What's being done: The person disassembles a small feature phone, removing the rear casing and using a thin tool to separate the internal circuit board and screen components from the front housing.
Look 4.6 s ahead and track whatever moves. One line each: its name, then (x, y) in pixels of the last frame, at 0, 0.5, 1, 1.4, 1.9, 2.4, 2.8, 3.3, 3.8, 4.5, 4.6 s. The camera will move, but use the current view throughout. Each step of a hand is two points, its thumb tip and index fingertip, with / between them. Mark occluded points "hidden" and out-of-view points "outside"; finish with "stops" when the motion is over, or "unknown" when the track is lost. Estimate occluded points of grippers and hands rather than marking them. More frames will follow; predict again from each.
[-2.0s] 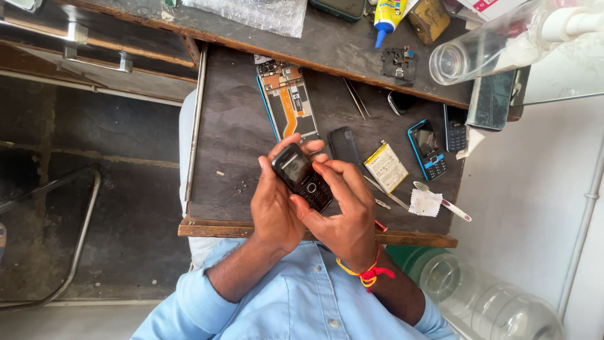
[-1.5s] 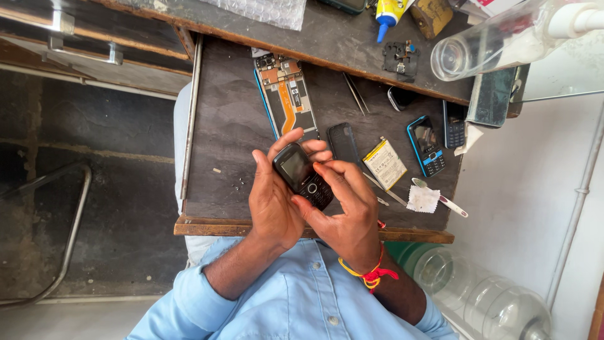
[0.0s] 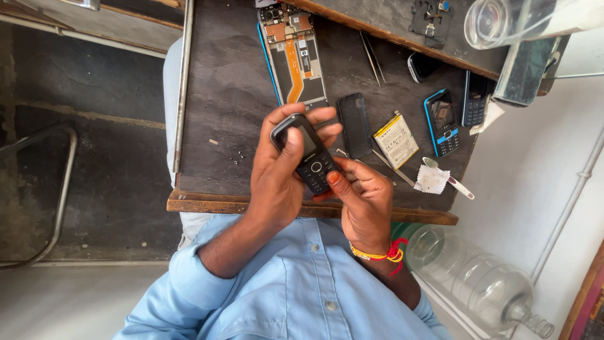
small black and grey feature phone: (307, 156) (312, 162) (318, 165) (320, 168) (315, 171) (311, 172) (309, 173) (308, 174) (306, 173) (330, 189) (328, 190)
left hand: (291, 131)/(301, 107) (288, 152)/(286, 119) (293, 149)/(290, 125) (296, 151)/(295, 132) (297, 171)/(287, 144) (293, 165)/(283, 143) (295, 165)/(284, 141) (293, 163)/(281, 139) (292, 165)/(280, 138) (325, 208)/(320, 175) (329, 213)/(324, 180)
right hand: (333, 174)/(327, 157) (324, 192)/(350, 152) (326, 204)/(365, 160) (331, 200)/(368, 159) (350, 190)/(358, 159) (354, 186)/(353, 153) (351, 187)/(352, 152) (359, 191)/(355, 158) (347, 190)/(351, 155) (352, 197)/(357, 177) (345, 197)/(350, 176)

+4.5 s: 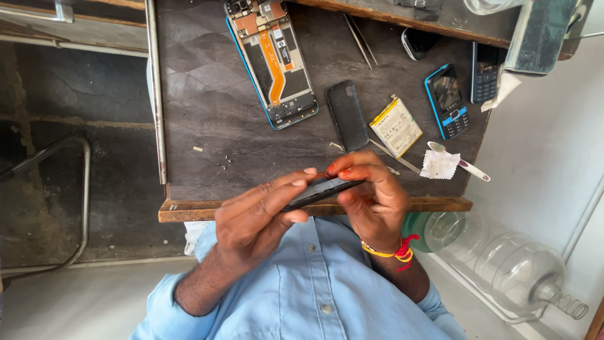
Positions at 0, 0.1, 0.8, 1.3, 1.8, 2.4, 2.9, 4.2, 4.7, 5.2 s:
small black and grey feature phone: (316, 193) (314, 193) (315, 193) (313, 198) (321, 208) (320, 196) (324, 192) (322, 205) (323, 209) (314, 190)
left hand: (310, 215)/(303, 180) (314, 220)/(306, 184) (320, 212)/(306, 178) (315, 207)/(306, 181) (324, 218)/(311, 192) (318, 212)/(308, 184) (316, 228)/(310, 178) (313, 240)/(321, 180) (316, 244)/(324, 183) (315, 243)/(304, 169)
right hand: (341, 198)/(346, 176) (334, 199)/(340, 175) (346, 190)/(340, 172) (323, 205)/(321, 181) (332, 214)/(327, 194) (329, 205)/(332, 178) (319, 215)/(340, 159) (324, 232)/(331, 181) (327, 233)/(334, 186) (318, 208)/(330, 175)

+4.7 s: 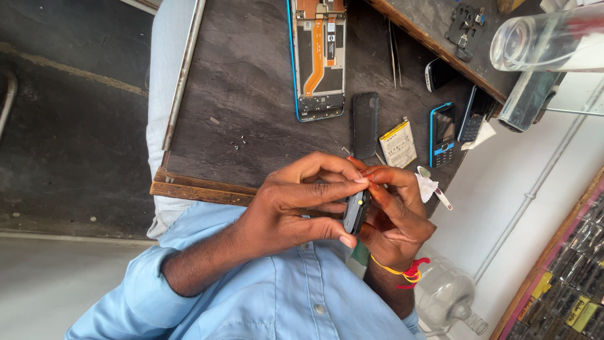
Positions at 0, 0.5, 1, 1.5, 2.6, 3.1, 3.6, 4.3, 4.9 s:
small black and grey feature phone: (356, 210) (344, 190) (337, 185) (340, 184) (341, 192) (340, 189) (330, 185) (336, 188) (352, 196)
left hand: (345, 244)/(365, 184) (342, 244)/(347, 166) (345, 200)/(342, 165) (326, 190)/(328, 169) (330, 203)/(329, 180) (318, 196)/(318, 172) (304, 198)/(303, 178) (351, 197)/(352, 171) (350, 206)/(346, 185)
right hand: (349, 236)/(373, 189) (332, 208)/(361, 178) (317, 187)/(348, 174) (344, 197)/(356, 165) (335, 201)/(355, 189) (355, 201)/(353, 182) (354, 194)/(350, 169) (329, 199)/(334, 172) (354, 205)/(359, 186)

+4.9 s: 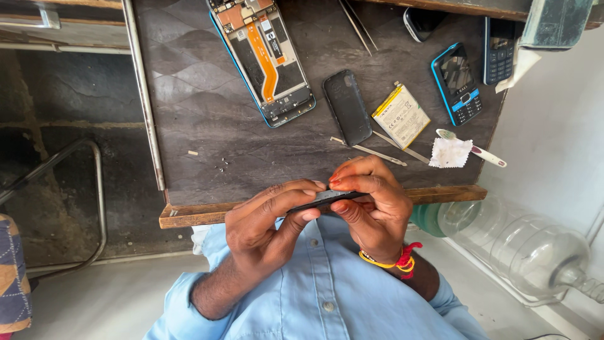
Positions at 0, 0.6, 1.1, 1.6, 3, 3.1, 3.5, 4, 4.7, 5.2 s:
small black and grey feature phone: (325, 199) (328, 199) (326, 206) (324, 208) (323, 192) (324, 192) (319, 197) (320, 189) (317, 190) (315, 184)
left hand: (322, 210)/(310, 191) (320, 209)/(312, 196) (323, 227)/(312, 197) (318, 217)/(308, 202) (322, 220)/(313, 190) (321, 219)/(313, 189) (323, 217)/(312, 189) (320, 217)/(309, 193) (313, 214)/(302, 190) (312, 209)/(309, 191)
right hand: (332, 207)/(337, 184) (333, 207)/(338, 187) (323, 219)/(332, 194) (339, 221)/(338, 201) (315, 215)/(317, 199) (318, 215)/(320, 201) (320, 208)/(322, 196) (320, 207)/(321, 191) (317, 219)/(315, 198) (323, 207)/(320, 199)

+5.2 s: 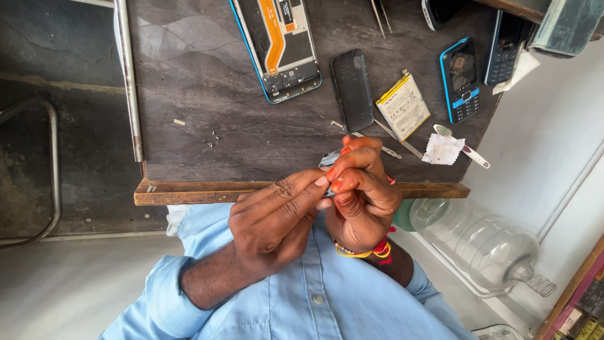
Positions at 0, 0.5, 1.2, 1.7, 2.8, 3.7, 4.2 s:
small black and grey feature phone: (329, 172) (310, 152) (319, 167) (326, 170) (306, 195) (361, 219) (381, 249)
left hand: (323, 199)/(324, 179) (268, 153)/(252, 114) (297, 180)/(294, 157) (286, 179)/(286, 163) (283, 191)/(293, 165) (350, 237)/(366, 159) (390, 268)/(377, 224)
right hand: (337, 198)/(331, 188) (330, 173)/(336, 129) (354, 196)/(341, 165) (346, 191)/(352, 154) (343, 225)/(351, 170) (380, 255)/(395, 237) (429, 250)/(486, 256)

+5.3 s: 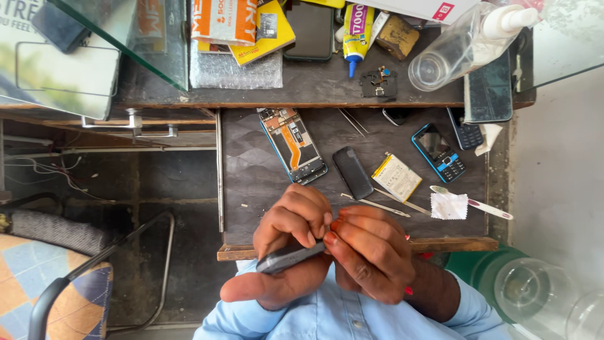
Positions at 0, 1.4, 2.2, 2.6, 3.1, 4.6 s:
small black and grey feature phone: (292, 257) (304, 197) (307, 193) (309, 195) (313, 199) (314, 206)
left hand: (221, 301)/(308, 244) (303, 206)/(271, 160) (305, 201)/(278, 157) (311, 204)/(281, 157) (334, 229)/(286, 154) (327, 233)/(313, 174)
right hand: (329, 236)/(331, 236) (332, 233)/(347, 210) (352, 224)/(351, 209) (353, 222)/(350, 209) (354, 226)/(348, 208) (326, 206)/(319, 181)

